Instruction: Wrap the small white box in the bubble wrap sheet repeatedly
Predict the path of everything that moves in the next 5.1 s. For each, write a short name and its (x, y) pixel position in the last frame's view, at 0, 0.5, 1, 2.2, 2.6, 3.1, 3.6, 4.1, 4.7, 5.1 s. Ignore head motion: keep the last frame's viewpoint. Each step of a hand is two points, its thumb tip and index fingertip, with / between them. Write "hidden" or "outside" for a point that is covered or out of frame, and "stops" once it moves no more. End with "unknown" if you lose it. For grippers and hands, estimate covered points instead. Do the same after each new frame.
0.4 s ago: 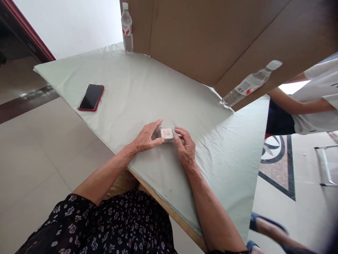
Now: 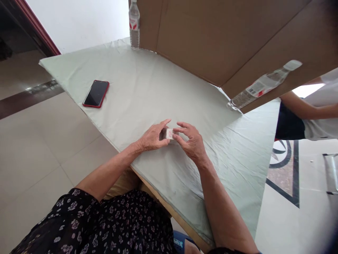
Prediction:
small white box with red logo: (170, 135) (170, 134) (174, 141) (177, 139) (178, 138) (175, 138) (174, 133) (175, 129) stops
bubble wrap sheet: (170, 135) (171, 134) (175, 135) (177, 131) (180, 127) (176, 125) (176, 124) (178, 123) (180, 118) (173, 118)
left hand: (168, 140)/(172, 119) (172, 136)/(172, 119) (172, 143)/(175, 120) (172, 143)/(174, 133) (173, 139)/(175, 127) (170, 134)/(173, 122) (174, 137)/(171, 124) (157, 124)/(157, 124) (171, 135)/(175, 123) (165, 123)/(165, 118)
right hand: (174, 135)/(172, 131) (176, 129)/(173, 130) (183, 119)/(180, 121) (180, 125)/(178, 119) (189, 114)/(193, 109) (172, 122)/(182, 125) (183, 123)/(181, 126) (189, 120)/(187, 122) (182, 118)/(176, 120) (178, 123)/(173, 123)

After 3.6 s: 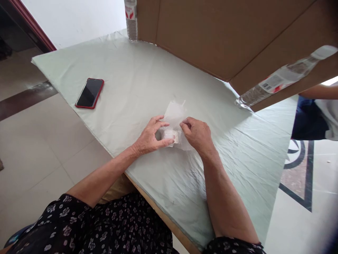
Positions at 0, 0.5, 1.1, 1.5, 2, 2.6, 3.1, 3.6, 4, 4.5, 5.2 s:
small white box with red logo: (172, 137) (173, 132) (173, 132) (173, 132) (173, 132) (173, 130) (218, 144) stops
bubble wrap sheet: (175, 126) (177, 124) (179, 119) (170, 119) (177, 129) (173, 135) stops
left hand: (172, 141)/(169, 125) (155, 125)/(154, 126) (169, 139)/(173, 126) (162, 125)/(162, 119) (163, 138)/(160, 138) (162, 145)/(164, 134) (159, 147)/(164, 130) (160, 148)/(164, 130) (168, 134)/(171, 127) (167, 132)/(169, 123) (166, 133)/(169, 122)
right hand: (183, 124)/(181, 128) (190, 121)/(187, 123) (181, 120)/(175, 122) (176, 126)/(171, 125) (166, 162)/(163, 165) (172, 135)/(173, 122) (216, 142)/(231, 131) (172, 146)/(177, 134) (172, 146)/(178, 134) (178, 143)/(178, 134) (177, 142)/(182, 133)

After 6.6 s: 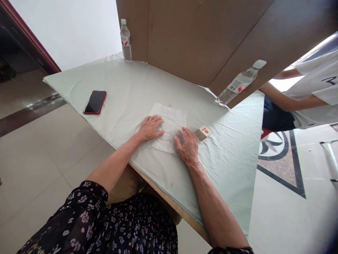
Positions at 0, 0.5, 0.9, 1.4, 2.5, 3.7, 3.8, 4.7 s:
small white box with red logo: (203, 133) (204, 129) (169, 126) (168, 127) (168, 124) (169, 124) (169, 124) (165, 124)
bubble wrap sheet: (167, 127) (167, 127) (167, 127) (167, 127) (171, 116) (169, 117) stops
left hand: (162, 131)/(163, 120) (161, 129)/(163, 117) (155, 125)/(160, 114) (154, 127)/(161, 118) (157, 125)/(159, 126) (168, 123)/(163, 125) (167, 123)/(163, 125) (151, 122)/(152, 117)
right hand: (176, 136)/(177, 130) (198, 132)/(205, 125) (166, 131)/(166, 121) (166, 132)/(168, 122) (189, 121)/(178, 119) (178, 125)/(180, 127) (183, 124)/(184, 123) (165, 129)/(164, 125)

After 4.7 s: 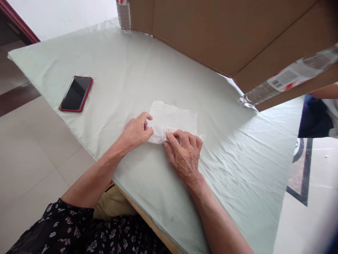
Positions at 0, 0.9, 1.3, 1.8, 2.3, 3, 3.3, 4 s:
small white box with red logo: (168, 135) (168, 137) (169, 137) hidden hidden (178, 139) (179, 137) hidden
bubble wrap sheet: (173, 123) (175, 124) (175, 125) (177, 124) (184, 125) (184, 132) (185, 130) (178, 122)
left hand: (149, 129)/(151, 121) (157, 131)/(154, 126) (157, 133)/(152, 134) (161, 132)/(155, 131) (168, 133)/(172, 133) (171, 136)/(175, 139) (173, 138)/(175, 139) (173, 139)/(177, 136)
right hand: (167, 141)/(166, 134) (167, 141)/(165, 134) (168, 141)/(164, 135) (168, 141)/(164, 133) (171, 143)/(168, 139) (203, 143)/(209, 137) (189, 137)/(199, 128) (178, 134)/(188, 121)

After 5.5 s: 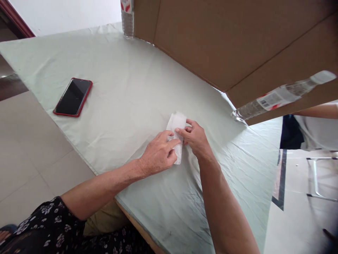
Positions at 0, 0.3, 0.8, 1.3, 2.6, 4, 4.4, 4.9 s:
small white box with red logo: (176, 155) (175, 153) (174, 155) (170, 156) (173, 149) (171, 153) (170, 151) (170, 145)
bubble wrap sheet: (177, 137) (178, 135) (177, 147) (172, 155) (174, 146) (172, 150) (170, 150) (170, 145)
left hand: (170, 150)/(179, 144) (170, 149)/(176, 141) (171, 150)/(177, 134) (167, 150)/(172, 146) (174, 154)/(175, 145) (175, 153)/(176, 145) (171, 148)/(176, 142) (171, 139)/(174, 137)
right hand: (175, 128)/(181, 120) (176, 126)/(177, 127) (178, 145)/(175, 146) (174, 161)/(170, 151) (175, 152)/(175, 143) (179, 138)/(179, 139) (176, 149)/(171, 149) (175, 155)/(184, 138)

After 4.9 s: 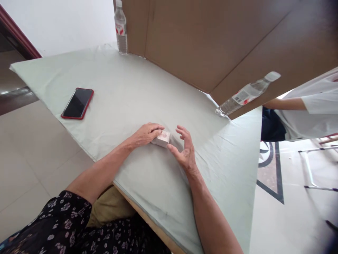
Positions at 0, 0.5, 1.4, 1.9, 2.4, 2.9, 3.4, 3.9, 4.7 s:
small white box with red logo: (163, 138) (165, 138) (167, 136) (166, 136) (165, 138) (164, 137) (164, 138) (155, 149) (161, 144)
bubble wrap sheet: (163, 138) (165, 138) (167, 135) (166, 136) (165, 137) (164, 136) (165, 138) (163, 139) (170, 134)
left hand: (163, 132)/(166, 131) (162, 136)/(166, 131) (164, 139)/(169, 136) (159, 142)/(162, 119) (159, 143)/(165, 122) (157, 141)/(162, 123) (160, 143)/(162, 134) (163, 130)/(166, 123) (161, 137)/(160, 133)
right hand: (167, 145)/(174, 130) (161, 144)/(168, 127) (163, 141)/(168, 130) (169, 141)/(178, 126) (167, 142)/(172, 129) (171, 138)/(171, 131) (170, 128)/(167, 130) (183, 108)/(181, 110) (178, 134)/(178, 137)

